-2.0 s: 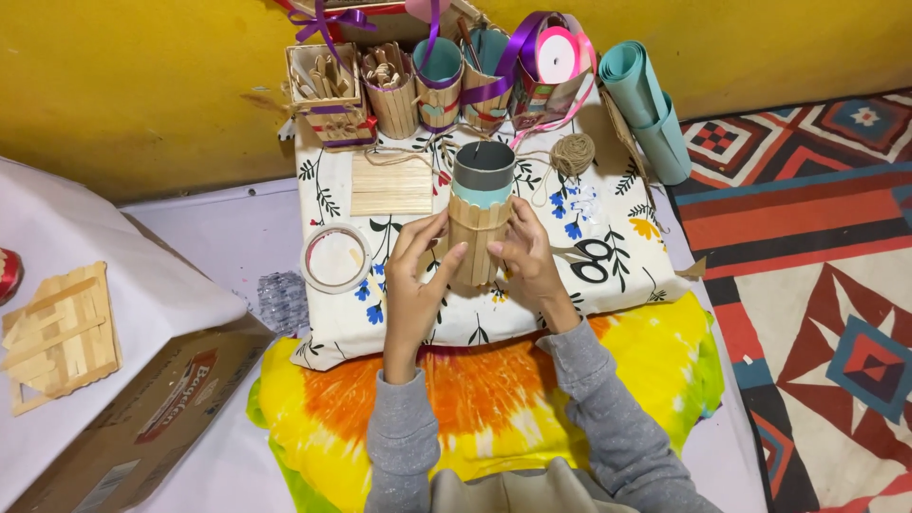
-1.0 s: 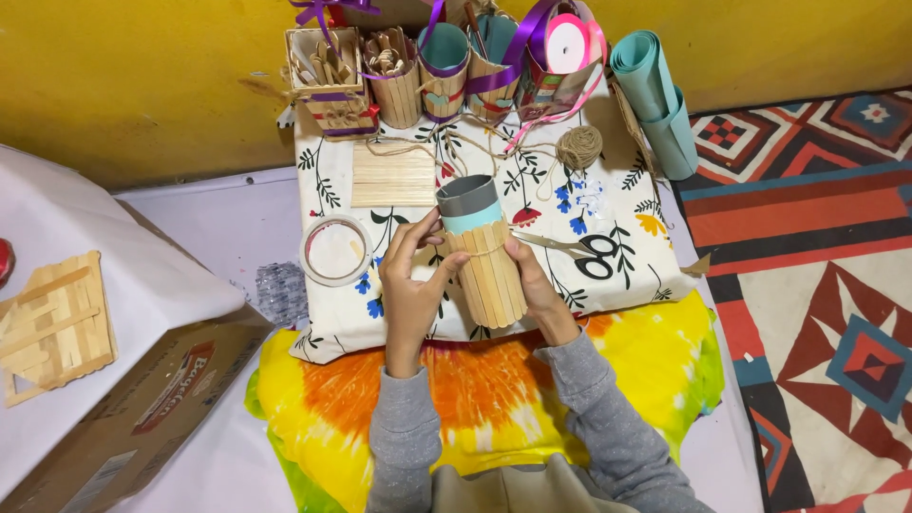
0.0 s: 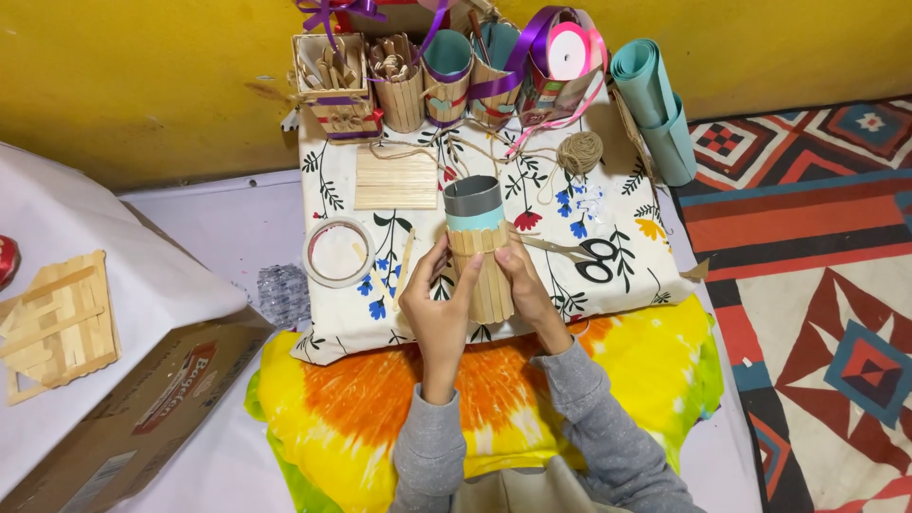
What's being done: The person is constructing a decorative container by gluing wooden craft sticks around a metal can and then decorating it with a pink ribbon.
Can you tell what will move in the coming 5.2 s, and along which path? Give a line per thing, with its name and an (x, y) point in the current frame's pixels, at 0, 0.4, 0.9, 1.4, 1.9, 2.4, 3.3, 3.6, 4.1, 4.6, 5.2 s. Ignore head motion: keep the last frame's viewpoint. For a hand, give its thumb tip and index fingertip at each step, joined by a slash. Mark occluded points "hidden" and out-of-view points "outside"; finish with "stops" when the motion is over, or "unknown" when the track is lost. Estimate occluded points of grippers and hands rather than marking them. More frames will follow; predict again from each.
can covered in craft sticks: (480, 248) (494, 250) (507, 246) (491, 208) (483, 208) (480, 212) (482, 212) (482, 212) (472, 214) (475, 213) (475, 228)
left hand: (483, 257)/(446, 232) (453, 256)/(448, 230) (490, 273)/(475, 236) (496, 260)/(473, 231) (480, 238)/(469, 230) (467, 236)/(464, 233) (466, 239)/(464, 242) (465, 236)/(464, 240) (496, 257)/(430, 203) (486, 236)/(432, 190) (488, 238)/(430, 194)
right hand: (492, 245)/(484, 213) (519, 226)/(472, 225) (535, 224)/(482, 221) (470, 236)/(542, 185) (478, 239)/(518, 212) (500, 235)/(502, 236) (506, 234)/(502, 241) (505, 232)/(503, 239) (496, 234)/(498, 240) (500, 233)/(502, 236) (501, 231)/(506, 235)

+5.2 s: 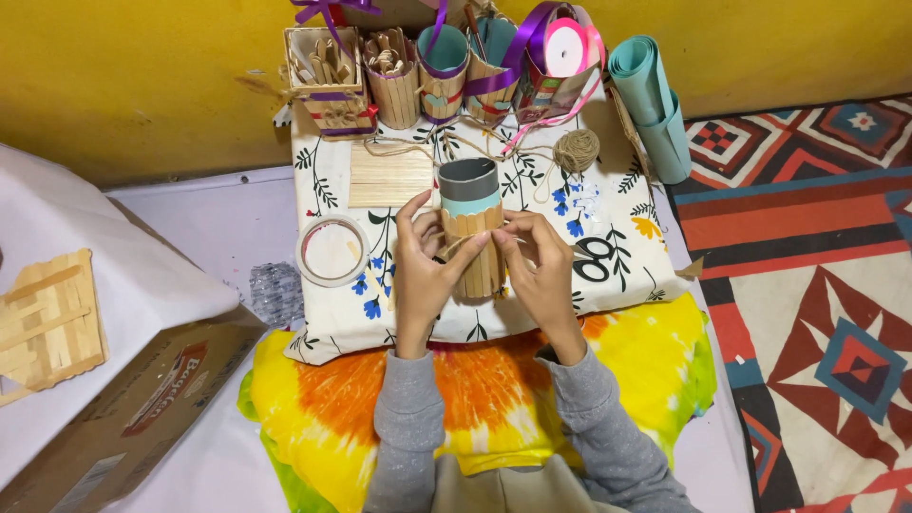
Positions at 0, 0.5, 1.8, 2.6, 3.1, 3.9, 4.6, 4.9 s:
can covered in craft sticks: (473, 228) (476, 257) (469, 256) (467, 258) (465, 258) stops
left hand: (487, 238)/(427, 192) (479, 244)/(433, 219) (474, 236)/(438, 224) (440, 251)/(444, 246) (436, 253)/(439, 250) (441, 256)/(428, 237) (457, 251)/(458, 246) (459, 248)/(459, 244)
right hand: (500, 231)/(505, 234) (499, 247)/(504, 249) (492, 239)/(495, 239) (484, 234)/(485, 230) (481, 235)/(480, 231) (482, 235)/(482, 234) (475, 245)/(470, 240) (475, 247)/(470, 241)

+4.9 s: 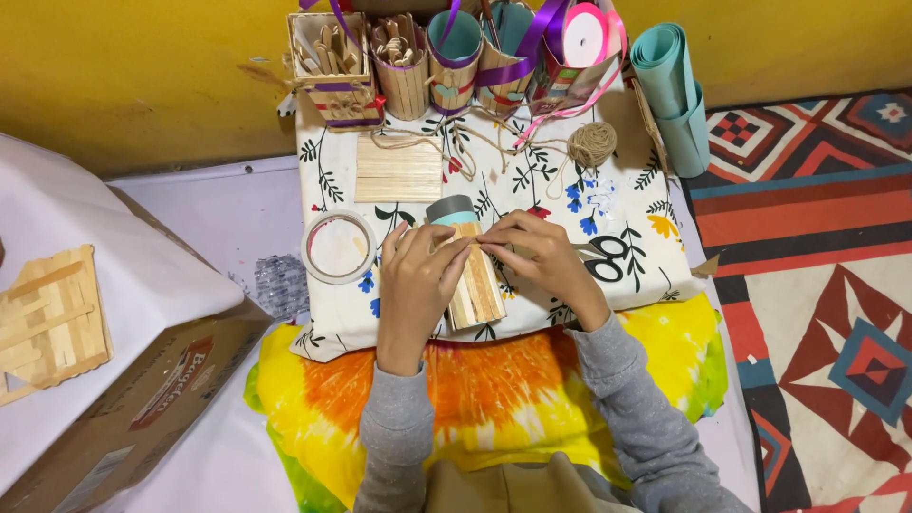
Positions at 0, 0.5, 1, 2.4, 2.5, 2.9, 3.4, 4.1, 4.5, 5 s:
can covered in craft sticks: (467, 262) (468, 260) (467, 259) (468, 260) (468, 260) (467, 260) (488, 259) stops
left hand: (467, 248)/(467, 243) (481, 255)/(471, 240) (480, 257)/(471, 240) (482, 260)/(474, 242) (482, 260)/(469, 236) (437, 252)/(440, 237) (473, 245)/(475, 240) (468, 252)/(467, 252) (471, 249)/(467, 239) (465, 249)/(462, 245)
right hand: (484, 247)/(479, 241) (482, 246)/(482, 242) (486, 241)/(486, 237) (488, 249)/(487, 239) (489, 249)/(486, 239) (471, 262)/(499, 216) (480, 272)/(509, 213) (474, 274)/(494, 239) (478, 273)/(498, 240) (489, 244)/(486, 238)

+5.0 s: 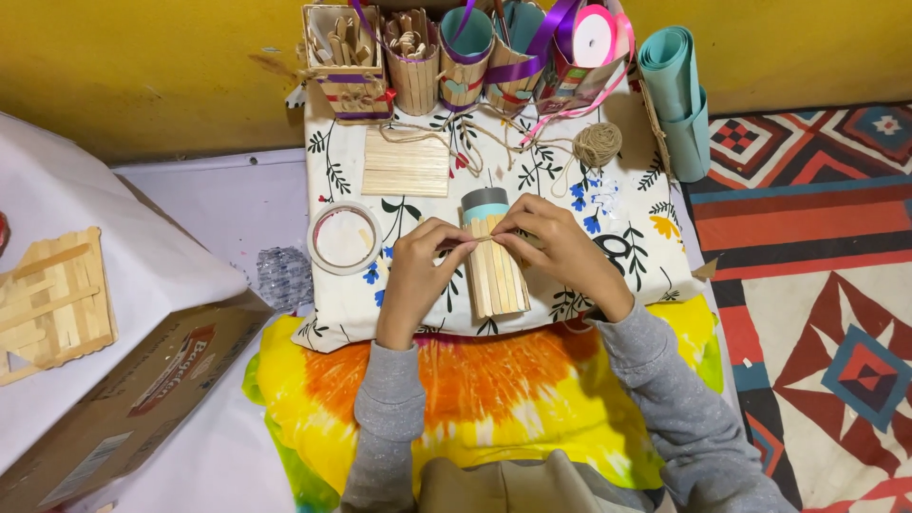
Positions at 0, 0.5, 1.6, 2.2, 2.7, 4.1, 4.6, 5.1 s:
left hand: (475, 244)/(471, 241) (474, 243)/(470, 243) (474, 245)/(476, 239) (475, 246)/(477, 241) (475, 248)/(472, 245) (480, 247)/(451, 239) (497, 252)/(495, 235) (504, 263)/(501, 234)
right hand: (498, 240)/(495, 234) (495, 239)/(495, 237) (493, 240)/(496, 236) (493, 241)/(495, 238) (493, 242)/(496, 239) (515, 239)/(518, 240) (487, 281)/(525, 226) (500, 288)/(531, 225)

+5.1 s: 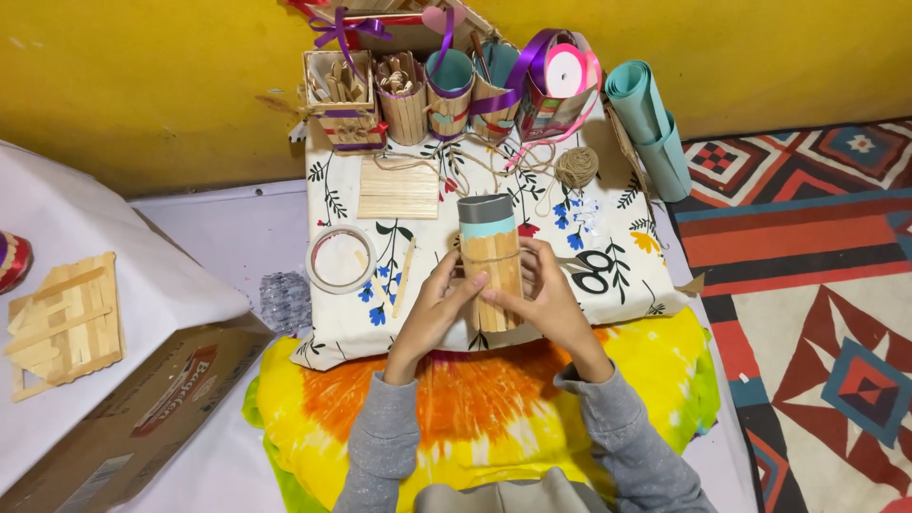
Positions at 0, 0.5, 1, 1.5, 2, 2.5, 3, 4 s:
can covered in craft sticks: (492, 262) (490, 172) (487, 185) (511, 157) (509, 151) (531, 155) (485, 148) (473, 148)
left hand: (485, 272)/(485, 247) (461, 258)/(450, 241) (456, 254)/(445, 235) (455, 258)/(453, 243) (464, 252)/(455, 237) (443, 169)/(442, 170) (434, 164)/(436, 154) (439, 194)/(424, 173)
right hand: (484, 297)/(513, 239) (481, 213)/(512, 138) (474, 231)/(484, 168) (493, 202)/(509, 146) (485, 194)/(496, 144) (511, 203)/(519, 138) (460, 193)/(484, 137) (558, 142)/(551, 135)

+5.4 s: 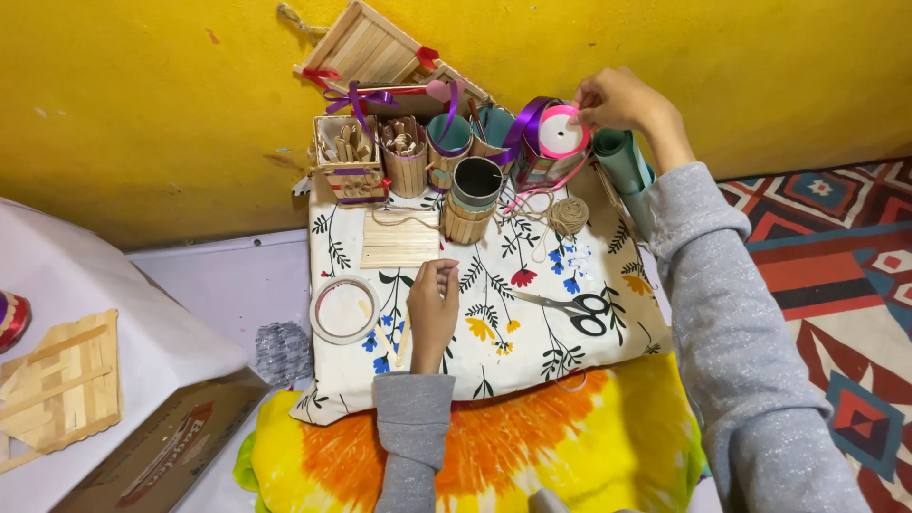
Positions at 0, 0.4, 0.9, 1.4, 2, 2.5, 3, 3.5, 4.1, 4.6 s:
pink ribbon spool: (561, 131) (562, 126) (562, 132) (560, 131) (581, 95) (547, 132) (414, 329) (381, 322) (388, 340) (392, 337)
left hand: (454, 271)/(456, 264) (453, 273)/(455, 266) (489, 280)/(491, 269) (545, 178)/(543, 149) (543, 202)/(554, 158) (510, 258)/(456, 202) (410, 319)/(409, 330) (372, 308)/(379, 326) (392, 327)/(377, 346) (419, 317)/(404, 299)
right hand: (571, 125)/(577, 115) (570, 115)/(574, 110) (566, 124)/(564, 111) (568, 122)/(559, 112) (599, 86)/(596, 82) (584, 119)/(571, 102) (443, 325)/(427, 307) (479, 304)/(474, 311) (510, 284)/(509, 294) (482, 307)/(477, 316)

